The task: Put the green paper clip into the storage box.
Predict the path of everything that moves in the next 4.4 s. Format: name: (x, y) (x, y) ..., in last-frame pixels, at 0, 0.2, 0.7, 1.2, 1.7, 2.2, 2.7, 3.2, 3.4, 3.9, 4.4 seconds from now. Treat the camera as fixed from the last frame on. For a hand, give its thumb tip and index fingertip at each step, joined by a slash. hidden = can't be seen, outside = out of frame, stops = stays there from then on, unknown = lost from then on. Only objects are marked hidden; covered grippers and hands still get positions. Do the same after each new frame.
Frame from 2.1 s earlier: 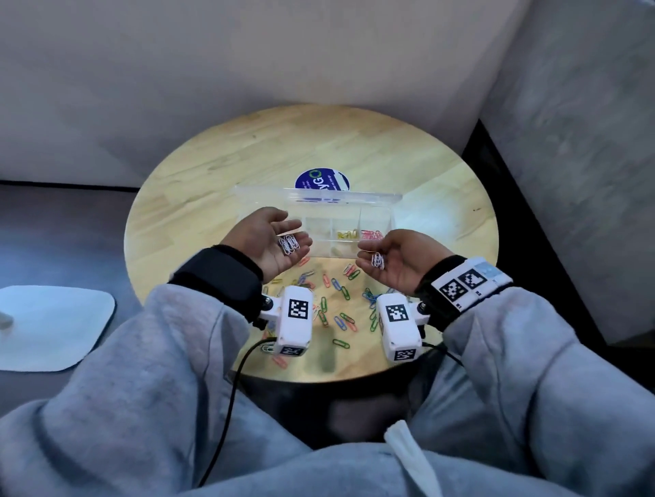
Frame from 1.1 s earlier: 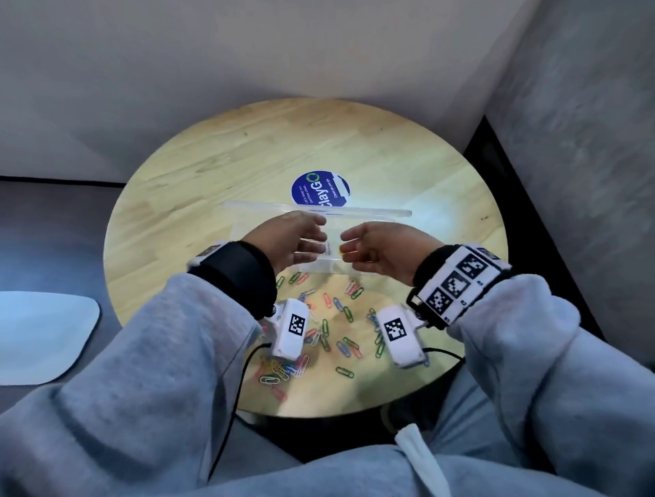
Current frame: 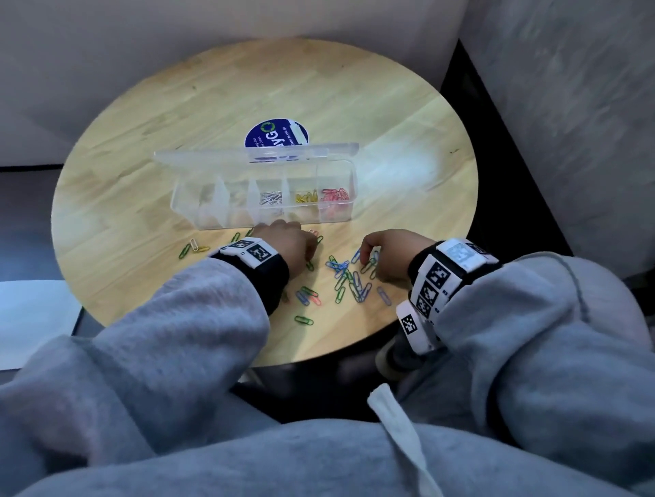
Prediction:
bunch of green paper clips: hidden hidden hidden hidden hidden (339, 271) hidden hidden hidden (294, 252) (290, 251)
bunch of green paper clips: hidden hidden hidden hidden (370, 239) (395, 224) hidden hidden hidden hidden hidden
left hand: (303, 255)/(311, 255) (303, 265)/(304, 263) (305, 269)/(317, 259) (315, 272)/(316, 270) (322, 242)/(343, 245) (336, 278)/(347, 269) (326, 281)/(324, 271) (317, 285)/(312, 277) (314, 271)/(310, 270) (298, 249)/(300, 244) (302, 288)/(307, 279)
right hand: (388, 267)/(365, 265) (379, 272)/(367, 266) (369, 270)/(373, 267) (375, 268)/(374, 272) (373, 243)/(375, 240) (386, 219)/(377, 219) (369, 253)/(365, 255) (360, 288)/(348, 283) (356, 291)/(341, 288) (346, 295)/(334, 280) (360, 285)/(354, 286)

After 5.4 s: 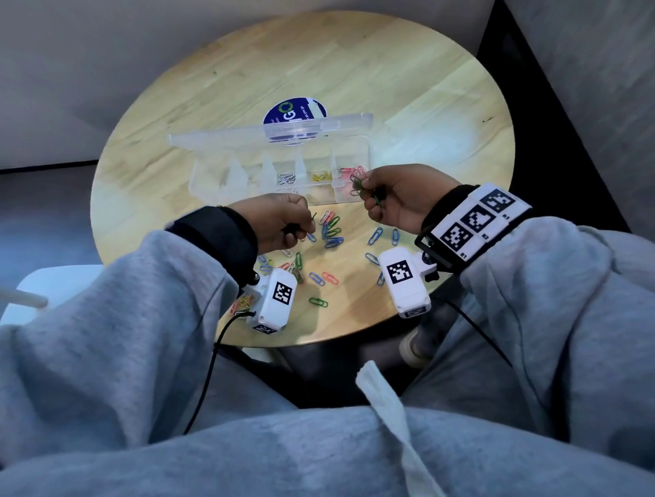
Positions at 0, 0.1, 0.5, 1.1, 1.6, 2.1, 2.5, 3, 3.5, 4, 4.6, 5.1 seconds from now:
bunch of green paper clips: (293, 230) (294, 232) (303, 220) hidden hidden hidden (252, 237) hidden hidden hidden hidden (269, 235)
bunch of green paper clips: (368, 190) (374, 192) (370, 195) (377, 210) (381, 221) hidden hidden hidden hidden hidden hidden hidden
left hand: (308, 231)/(295, 219) (315, 237)/(302, 221) (321, 218)/(304, 212) (335, 279)/(338, 266) (325, 302)/(333, 294) (304, 261)/(301, 261) (256, 227)/(253, 226) (288, 225)/(276, 226) (297, 263)/(288, 256) (303, 264)/(296, 257) (299, 259)/(302, 254) (281, 226)/(280, 227)
right hand: (365, 187)/(359, 187) (368, 185)/(361, 187) (371, 191)/(369, 190) (363, 200)/(356, 201) (362, 217)/(356, 212) (339, 229)/(333, 223) (345, 228)/(336, 224) (346, 233)/(340, 232) (340, 234)/(337, 231) (346, 231)/(338, 231) (343, 237)/(335, 232) (352, 244)/(352, 248)

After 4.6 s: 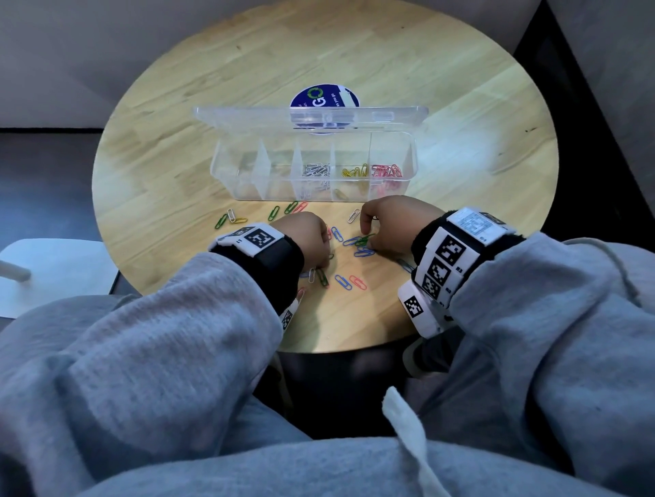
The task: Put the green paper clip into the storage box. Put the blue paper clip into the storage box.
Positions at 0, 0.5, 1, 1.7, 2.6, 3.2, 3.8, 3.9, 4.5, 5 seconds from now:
bunch of green paper clips: hidden (298, 230) hidden hidden (197, 179) (238, 147) (276, 163) hidden hidden hidden
bunch of green paper clips: hidden hidden (369, 226) (386, 222) (341, 176) (285, 149) hidden hidden hidden hidden
left hand: (324, 259)/(328, 254) (311, 222)/(313, 223) (316, 259)/(326, 248) (322, 276)/(313, 269) (205, 165)/(222, 158) (234, 130)/(250, 126) (269, 134)/(278, 124) (303, 162)/(315, 151) (361, 262)/(365, 237) (370, 260)/(372, 255)
right hand: (374, 240)/(365, 233) (384, 248)/(383, 252) (372, 234)/(361, 227) (383, 222)/(372, 214) (353, 181)/(326, 164) (298, 159)/(279, 136) (335, 143)/(323, 146) (383, 169)/(372, 169) (434, 255)/(441, 234) (411, 270)/(404, 238)

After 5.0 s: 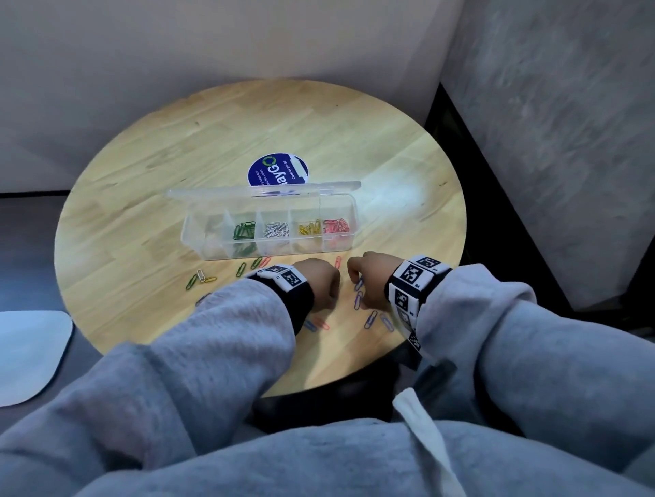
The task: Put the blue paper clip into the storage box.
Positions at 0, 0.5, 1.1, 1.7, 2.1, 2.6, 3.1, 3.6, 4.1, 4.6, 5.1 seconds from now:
bunch of blue paper clips: hidden hidden hidden hidden (309, 267) (304, 252) (302, 260) (300, 267) (298, 275) hidden hidden
left hand: (330, 303)/(332, 298) (330, 298)/(329, 292) (321, 296)/(327, 285) (324, 292)/(321, 289) (310, 257)/(315, 261) (297, 246)/(309, 244) (305, 277)/(312, 273) (311, 266)/(296, 273) (315, 256)/(310, 269) (311, 295)/(304, 289) (310, 295)/(300, 290)
right hand: (364, 307)/(356, 281) (358, 296)/(356, 291) (382, 293)/(367, 274) (372, 300)/(365, 290) (374, 290)/(373, 292) (390, 256)/(391, 250) (378, 289)/(378, 282) (375, 286)/(370, 281) (361, 277)/(373, 276) (356, 297)/(353, 295) (375, 290)/(377, 282)

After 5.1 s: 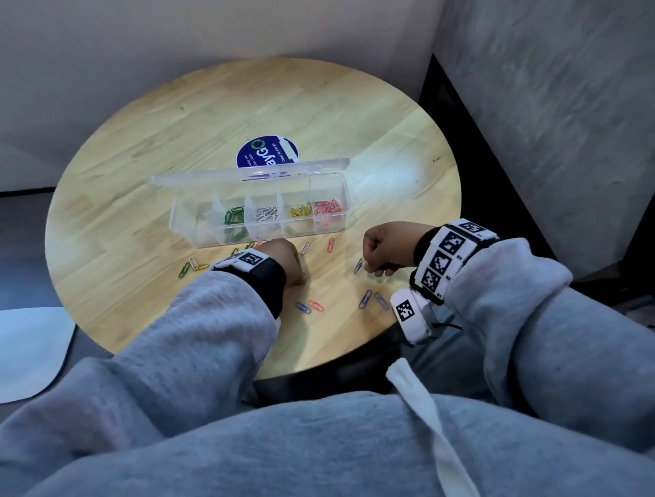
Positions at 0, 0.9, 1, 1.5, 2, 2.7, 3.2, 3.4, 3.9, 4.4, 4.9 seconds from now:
bunch of blue paper clips: hidden hidden hidden hidden hidden (270, 256) (269, 256) hidden hidden hidden (143, 233)
bunch of blue paper clips: hidden hidden hidden (378, 275) (378, 254) (373, 253) (369, 252) (368, 251) (373, 245) (338, 231) (235, 223)
left hand: (303, 278)/(294, 273) (296, 292)/(300, 285) (293, 301)/(304, 292) (298, 308)/(302, 303) (299, 304)/(299, 299) (287, 249)/(288, 240) (285, 228)/(280, 243) (291, 261)/(294, 255) (290, 265)/(293, 264) (252, 224)/(247, 224) (147, 223)/(152, 215)
right hand: (368, 269)/(369, 260) (361, 301)/(381, 294) (374, 296)/(378, 289) (371, 277)/(376, 279) (372, 249)/(366, 250) (360, 269)/(372, 268) (350, 261)/(357, 262) (354, 249)/(362, 244) (360, 238)/(349, 234) (327, 218)/(324, 221) (232, 216)/(226, 217)

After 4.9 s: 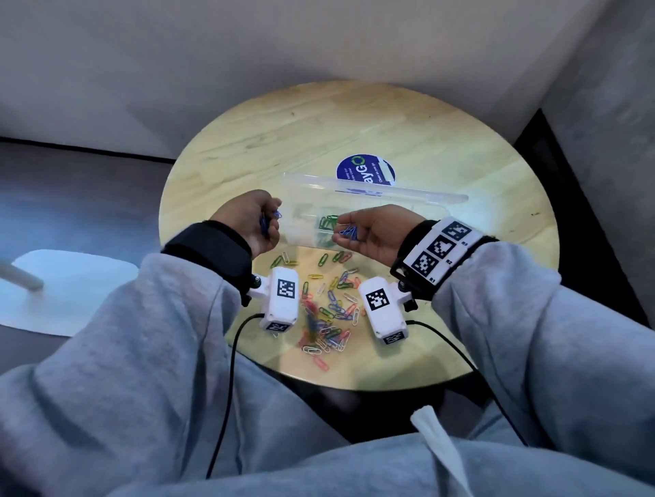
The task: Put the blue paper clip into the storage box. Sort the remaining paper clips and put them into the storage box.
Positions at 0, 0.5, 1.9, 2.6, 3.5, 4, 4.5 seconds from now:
bunch of blue paper clips: (267, 221) (279, 210) hidden hidden hidden hidden hidden
bunch of blue paper clips: (348, 232) (310, 213) hidden hidden hidden hidden hidden
left hand: (272, 213)/(280, 207) (289, 193)/(291, 195) (358, 280)/(361, 277) (353, 284)/(351, 277) (354, 274)/(355, 277) (354, 270)/(357, 258) (343, 265)/(360, 263)
right hand: (346, 224)/(343, 224) (319, 226)/(306, 224) (434, 285)/(427, 279) (397, 325)/(407, 304) (407, 311)/(419, 318) (421, 309)/(417, 312) (416, 297)/(413, 293)

